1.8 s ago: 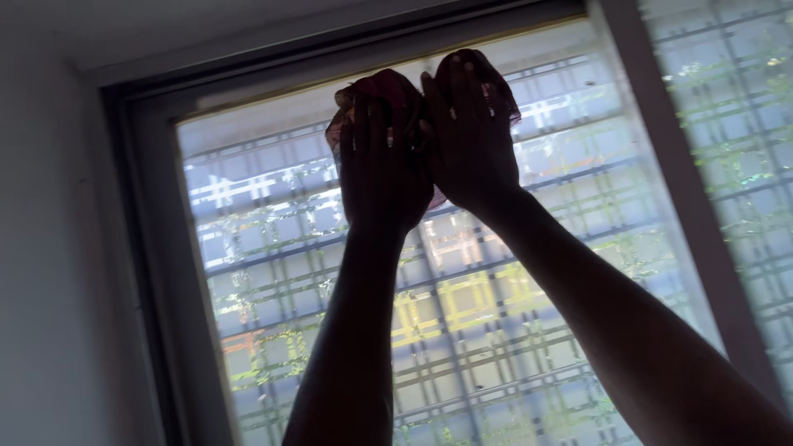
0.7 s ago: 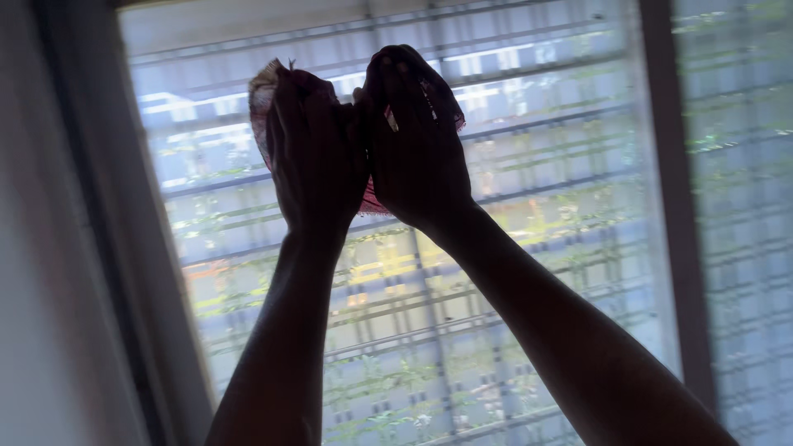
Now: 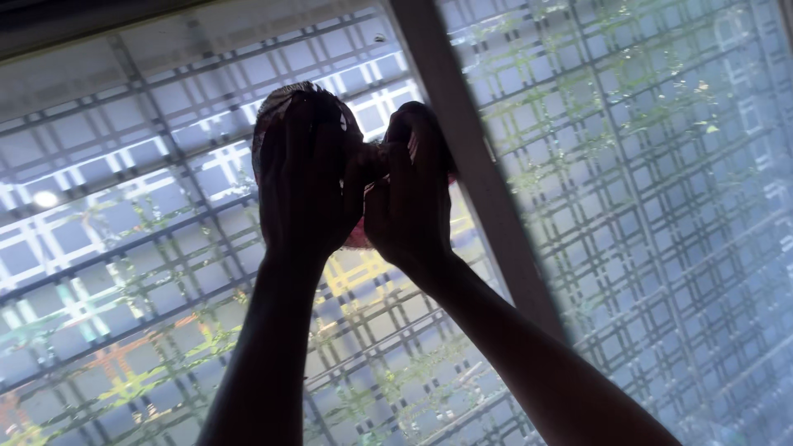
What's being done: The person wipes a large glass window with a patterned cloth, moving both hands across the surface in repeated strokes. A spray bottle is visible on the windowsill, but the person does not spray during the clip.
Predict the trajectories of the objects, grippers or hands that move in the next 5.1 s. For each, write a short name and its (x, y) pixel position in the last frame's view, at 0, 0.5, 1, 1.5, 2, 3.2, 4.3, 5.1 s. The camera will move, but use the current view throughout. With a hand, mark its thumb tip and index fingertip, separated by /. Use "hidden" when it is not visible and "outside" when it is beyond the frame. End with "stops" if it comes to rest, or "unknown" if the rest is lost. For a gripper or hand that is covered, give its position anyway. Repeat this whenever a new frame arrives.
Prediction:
patterned maroon cloth: (357, 149) (224, 200) (141, 308) (272, 255) (418, 232) (117, 379) (444, 380) outside
left hand: (363, 155)/(337, 109) (204, 192)/(137, 159) (126, 322)/(92, 279) (286, 275)/(255, 224) (436, 268)/(413, 219) (110, 407)/(74, 357) (445, 417)/(432, 380) outside
right hand: (379, 176)/(379, 148) (224, 203)/(263, 138) (133, 347)/(133, 272) (267, 300)/(286, 226) (394, 288)/(426, 225) (123, 414)/(118, 348) (441, 406)/(447, 355) outside

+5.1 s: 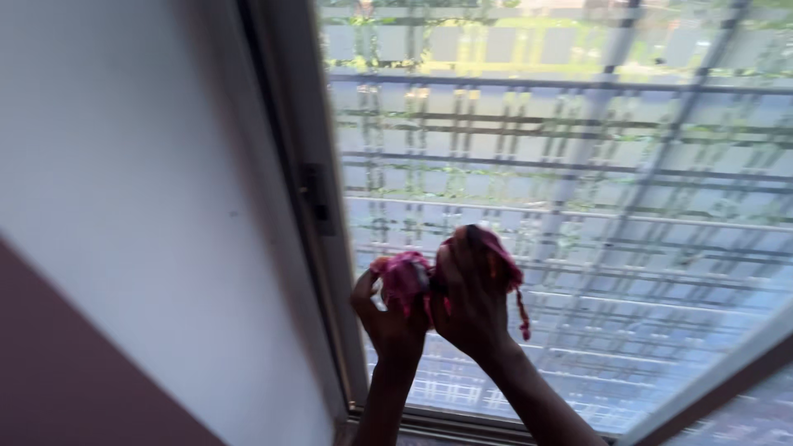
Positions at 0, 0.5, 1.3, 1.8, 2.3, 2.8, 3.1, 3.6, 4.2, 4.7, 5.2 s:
patterned maroon cloth: (444, 270) (430, 306) (633, 400) (510, 392) (400, 395) (516, 429) (585, 437) (519, 419) (387, 410) (506, 423) (576, 437)
left hand: (422, 289)/(382, 269) (425, 327)/(409, 304) (648, 416)/(628, 387) (503, 389)/(495, 382) (395, 387)/(372, 375) (505, 424)/(499, 416) (568, 430)/(568, 428) (485, 406)/(488, 401) (354, 410)/(371, 408) (500, 415)/(486, 404) (565, 430)/(561, 423)
right hand: (436, 286)/(445, 250) (428, 320)/(430, 293) (645, 411)/(681, 391) (519, 405)/(549, 382) (426, 402)/(431, 392) (552, 430)/(557, 428) (622, 443)/(629, 437) (554, 424)/(563, 419) (405, 426)/(419, 404) (529, 428)/(546, 423) (594, 445)/(621, 436)

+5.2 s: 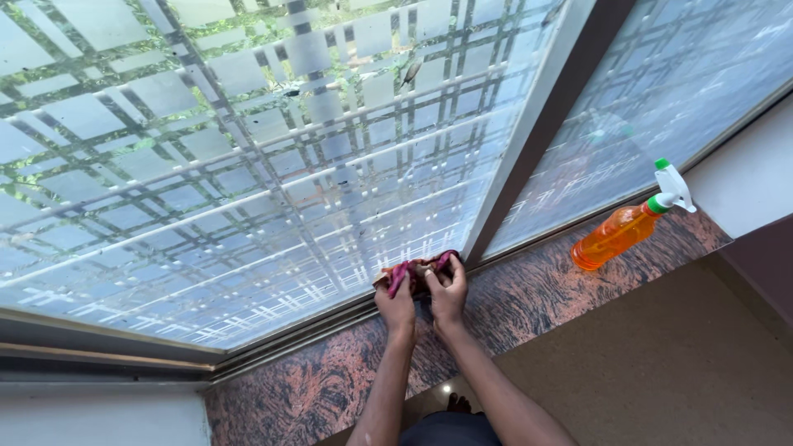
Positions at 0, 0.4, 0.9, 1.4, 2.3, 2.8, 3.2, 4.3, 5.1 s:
patterned maroon cloth: (416, 273) (349, 297) (241, 355) (333, 307) (371, 293) (269, 335) (297, 321) (374, 275) (256, 299)
left hand: (406, 272)/(402, 268) (325, 299)/(317, 292) (214, 368)/(209, 363) (305, 312)/(304, 306) (342, 294)/(344, 288) (237, 338)/(246, 331) (258, 329)/(254, 323) (348, 281)/(328, 273) (230, 309)/(212, 298)
right hand: (430, 271)/(450, 252) (365, 293)/(387, 274) (269, 352)/(278, 327) (362, 296)/(373, 280) (389, 282)/(416, 263) (292, 331)/(309, 307) (327, 305)/(341, 289) (393, 270)/(417, 246) (251, 299)/(262, 264)

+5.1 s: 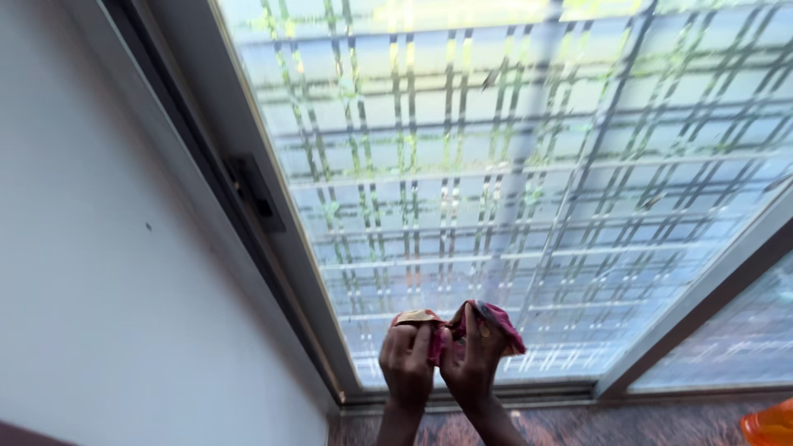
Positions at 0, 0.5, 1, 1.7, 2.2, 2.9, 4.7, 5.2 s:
patterned maroon cloth: (456, 332) (631, 197) (729, 248) outside hidden hidden hidden hidden
left hand: (433, 334)/(428, 320) (598, 212)/(594, 200) (676, 269)/(687, 250) outside unknown
right hand: (446, 332)/(470, 306) (601, 216)/(634, 170) (683, 268)/(702, 241) outside unknown

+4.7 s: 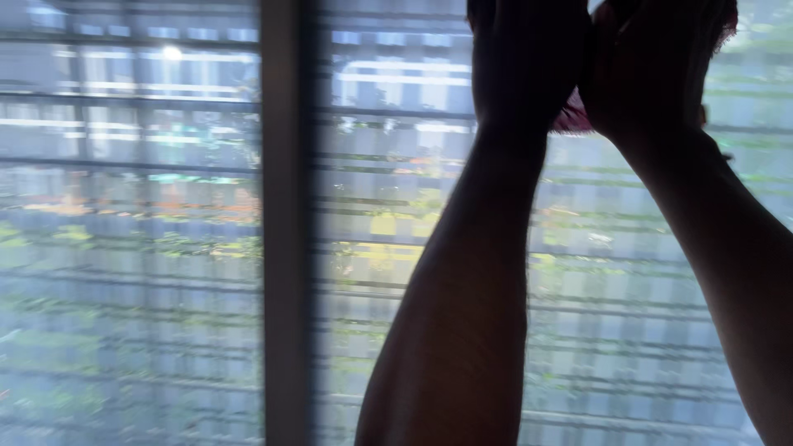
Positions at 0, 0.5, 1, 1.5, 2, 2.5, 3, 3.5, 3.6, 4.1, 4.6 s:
patterned maroon cloth: (592, 62) (485, 70) (561, 52) (734, 85) (743, 121) (677, 206) (693, 293) outside outside outside outside
left hand: (574, 7)/outside (477, 44)/(459, 3) (554, 47)/(538, 9) (751, 89)/(729, 21) (742, 128)/(743, 62) (670, 213)/(676, 162) (684, 329)/(685, 278) outside outside outside outside
right hand: (609, 22)/outside (491, 59)/outside (575, 62)/outside (745, 104)/outside (746, 147)/(783, 92) (665, 229)/(706, 174) (670, 326)/(708, 276) (780, 382)/outside (784, 397)/outside (761, 439)/outside outside

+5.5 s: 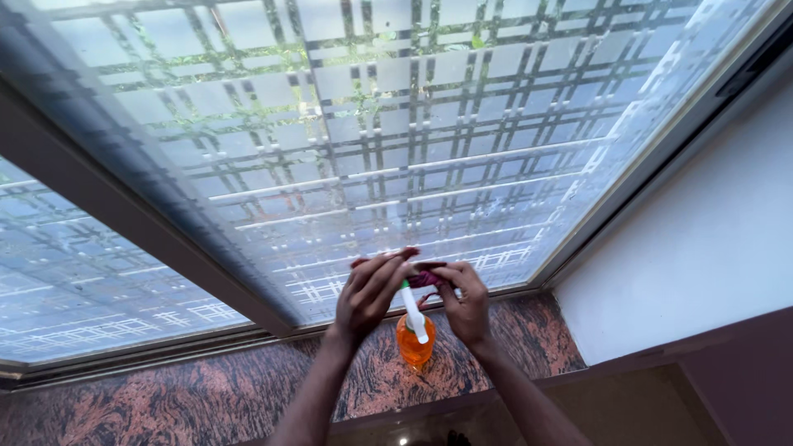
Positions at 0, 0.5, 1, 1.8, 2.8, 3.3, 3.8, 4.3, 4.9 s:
patterned maroon cloth: (415, 273) (378, 312) (192, 353) outside (399, 240) (467, 306) (425, 300) (304, 320) (308, 324)
orange spray bottle: (415, 334) (384, 347) (207, 387) (36, 399) stops
left hand: (402, 273)/(404, 260) (355, 328)/(354, 320) (169, 380)/(165, 372) outside (389, 256)/(381, 237) (445, 307)/(435, 307) (384, 307)/(379, 307) (260, 328)/(277, 329) (279, 317)/(280, 315)
right hand: (438, 278)/(431, 271) (392, 311)/(383, 305) (199, 348)/(190, 347) outside (433, 240)/(442, 229) (494, 300)/(505, 294) (451, 298)/(472, 285) (325, 313)/(338, 302) (336, 311)/(344, 303)

